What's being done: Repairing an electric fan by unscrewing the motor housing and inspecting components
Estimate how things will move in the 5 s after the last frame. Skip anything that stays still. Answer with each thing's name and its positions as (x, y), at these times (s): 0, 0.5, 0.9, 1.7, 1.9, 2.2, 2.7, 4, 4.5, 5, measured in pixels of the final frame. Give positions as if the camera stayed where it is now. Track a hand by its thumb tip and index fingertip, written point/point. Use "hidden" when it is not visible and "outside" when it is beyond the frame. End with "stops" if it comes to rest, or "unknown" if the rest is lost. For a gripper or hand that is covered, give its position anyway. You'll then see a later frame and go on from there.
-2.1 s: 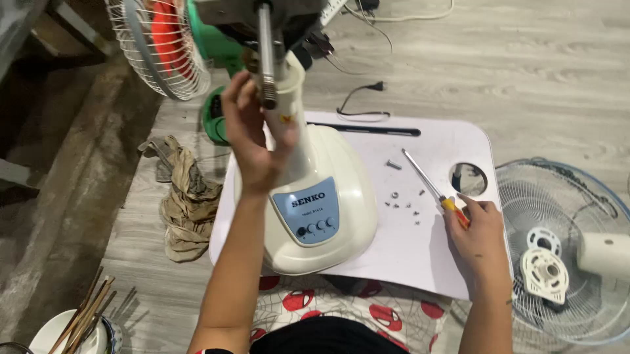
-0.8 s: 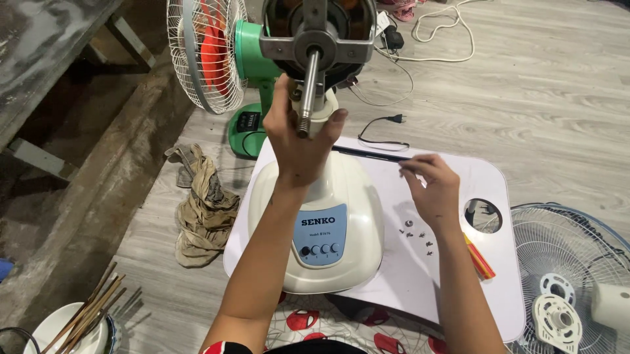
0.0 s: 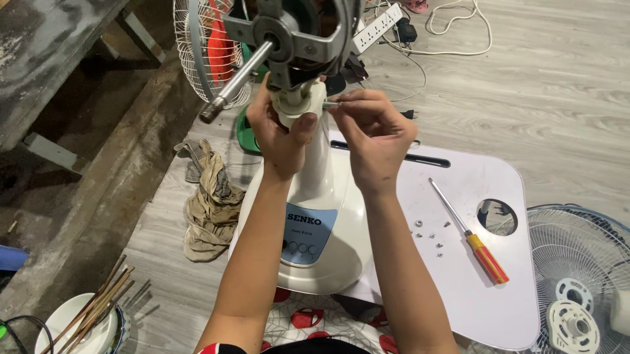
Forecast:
white Senko fan with exposed motor: (310, 157) (305, 154) (310, 155) (304, 139) (306, 136) (319, 142) (331, 135) (322, 150) (326, 157) (330, 156)
long silver bolt: (332, 104) hidden hidden hidden hidden hidden hidden (352, 101) (356, 106) (356, 105)
left hand: (324, 113)/(312, 75) (217, 136)/(258, 105) (267, 197)/(266, 187) (280, 198)/(278, 188) (283, 195)/(280, 187) (284, 191)/(281, 188) (271, 199)/(267, 204) (349, 130)/(313, 105) (347, 137)/(313, 103) (347, 137)/(313, 104)
right hand: (328, 108)/(341, 106) (346, 114)/(354, 112) (351, 117)/(363, 106) (357, 84)/(353, 90) (348, 98)/(355, 91) (351, 114)/(363, 106) (357, 113)/(364, 108) (345, 104)/(357, 92) (350, 108)/(362, 95) (350, 111)/(361, 96)

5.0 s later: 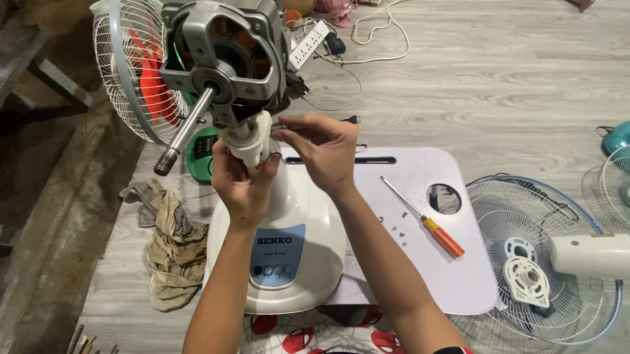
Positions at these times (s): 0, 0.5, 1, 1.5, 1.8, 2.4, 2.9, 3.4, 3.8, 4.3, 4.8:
right hand: (273, 133)/(280, 118) (272, 132)/(275, 123) (272, 132)/(273, 123) (269, 134)/(276, 124) (272, 129)/(276, 117) (271, 129)/(275, 117) (270, 138)/(271, 127) (268, 138)/(270, 128) (282, 133)/(272, 127) (284, 133)/(259, 107) (281, 137)/(257, 110)

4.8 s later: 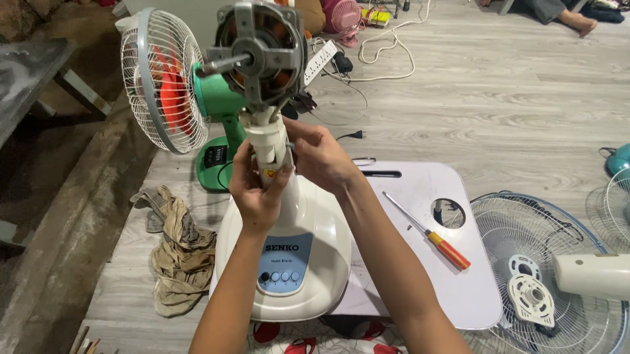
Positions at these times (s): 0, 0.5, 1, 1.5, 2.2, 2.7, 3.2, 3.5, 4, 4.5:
white Senko fan with exposed motor: (279, 185) (279, 185) (282, 182) (281, 185) (282, 185) (296, 174) (303, 162) (277, 172) (297, 167) (298, 173)
long silver bolt: (290, 145) (290, 142) (294, 140) (294, 142) (296, 144) (296, 138) (305, 131) (295, 135) (283, 136) (299, 135)
left hand: (293, 169)/(257, 139) (293, 168)/(257, 138) (296, 169)/(260, 138) (295, 169)/(260, 139) (253, 160)/(239, 97) (301, 112)/(293, 100) (297, 108)/(290, 82) (250, 141)/(244, 127) (254, 127)/(284, 90) (234, 136)/(248, 114)
right hand: (295, 144)/(272, 119) (295, 141)/(274, 121) (300, 138)/(276, 122) (298, 140)/(273, 122) (304, 138)/(276, 130) (305, 137)/(282, 124) (304, 138)/(304, 123) (288, 143)/(300, 128) (307, 137)/(308, 124) (301, 144)/(314, 127)

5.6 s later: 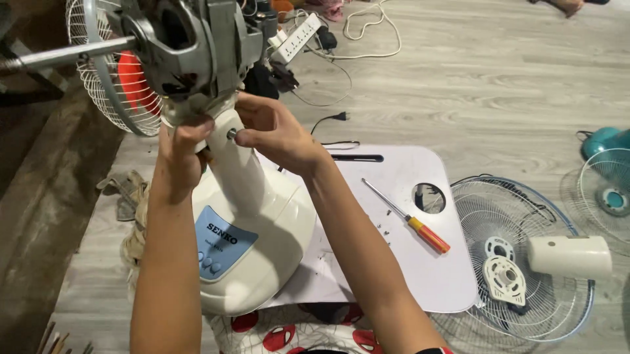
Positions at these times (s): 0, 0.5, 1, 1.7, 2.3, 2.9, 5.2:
white Senko fan with exposed motor: (236, 169) (231, 174) (236, 174) (240, 180) (234, 182) (254, 175) (246, 168)
long silver bolt: (233, 135) (230, 134) (235, 136) (242, 141) (237, 148) (257, 139) (240, 133)
left hand: (212, 130)/(212, 133) (226, 114)/(197, 88) (209, 124)/(208, 103) (231, 123)/(219, 114) (210, 130)/(195, 97) (236, 125)/(201, 65) (190, 154)/(191, 153)
right hand: (225, 147)/(215, 104) (229, 141)/(212, 111) (239, 136)/(240, 117) (242, 151)/(254, 150) (284, 171)/(299, 163) (366, 217)/(367, 212) (433, 215)/(438, 202)

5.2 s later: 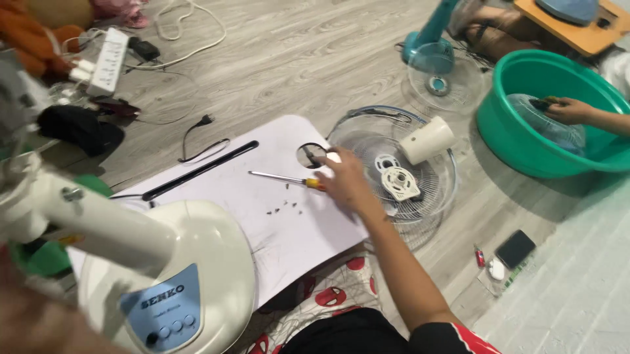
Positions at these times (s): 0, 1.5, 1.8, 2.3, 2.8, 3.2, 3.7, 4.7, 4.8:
white Senko fan with exposed motor: (103, 226) (91, 237) (95, 237) (98, 233) (97, 233) (107, 228) (123, 224) (105, 227) (116, 230)
screwdriver with red and yellow handle: (303, 181) (247, 177) (242, 169) (241, 157) (232, 165) (226, 175) (230, 171) (227, 175) (236, 172)
long silver bolt: (71, 194) (80, 186) (89, 184) (87, 180) (75, 188) (69, 189) (86, 190) (79, 189) (80, 188)
left hand: (9, 248)/(8, 247) (86, 224)/(16, 201) (113, 209)/(30, 202) (107, 206)/(32, 194) (108, 203)/(30, 198) (89, 204)/(26, 205) (104, 209)/(37, 222) (99, 215)/(5, 222) (111, 212)/(23, 222)
right hand: (314, 174)/(312, 161) (264, 194)/(252, 171) (257, 179)/(248, 174) (261, 167)/(250, 145) (255, 166)/(243, 149) (260, 171)/(257, 162) (270, 171)/(259, 158) (263, 174)/(257, 165) (269, 172)/(258, 162)

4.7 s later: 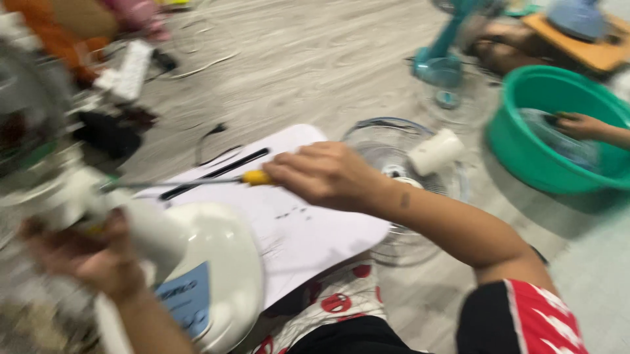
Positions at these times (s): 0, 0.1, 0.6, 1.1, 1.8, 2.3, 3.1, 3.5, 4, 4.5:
white Senko fan with exposed motor: (123, 226) (133, 229) (124, 229) (129, 227) (128, 229) (135, 228) (133, 224) (130, 226) (137, 231) (134, 226)
screwdriver with red and yellow handle: (239, 179) (244, 177) (241, 167) (247, 169) (242, 170) (242, 177) (240, 176) (236, 177) (241, 177) (238, 171)
long silver bolt: (105, 187) (106, 186) (107, 183) (117, 179) (107, 181) (110, 182) (105, 183) (101, 186) (107, 187) (106, 182)
left hand: (117, 215)/(35, 217) (128, 213)/(50, 218) (129, 205)/(59, 195) (129, 206)/(63, 193) (127, 206)/(60, 196) (134, 201)/(73, 195) (117, 202)/(63, 185) (112, 206)/(55, 190) (122, 205)/(76, 189) (133, 198)/(75, 191)
right hand: (273, 178)/(268, 169) (279, 176)/(269, 166) (271, 180)/(251, 156) (275, 176)/(261, 155) (268, 170)/(264, 154) (269, 181)/(262, 167) (267, 183)/(262, 161) (260, 182)/(259, 176) (259, 180)/(263, 179) (261, 180)/(255, 162)

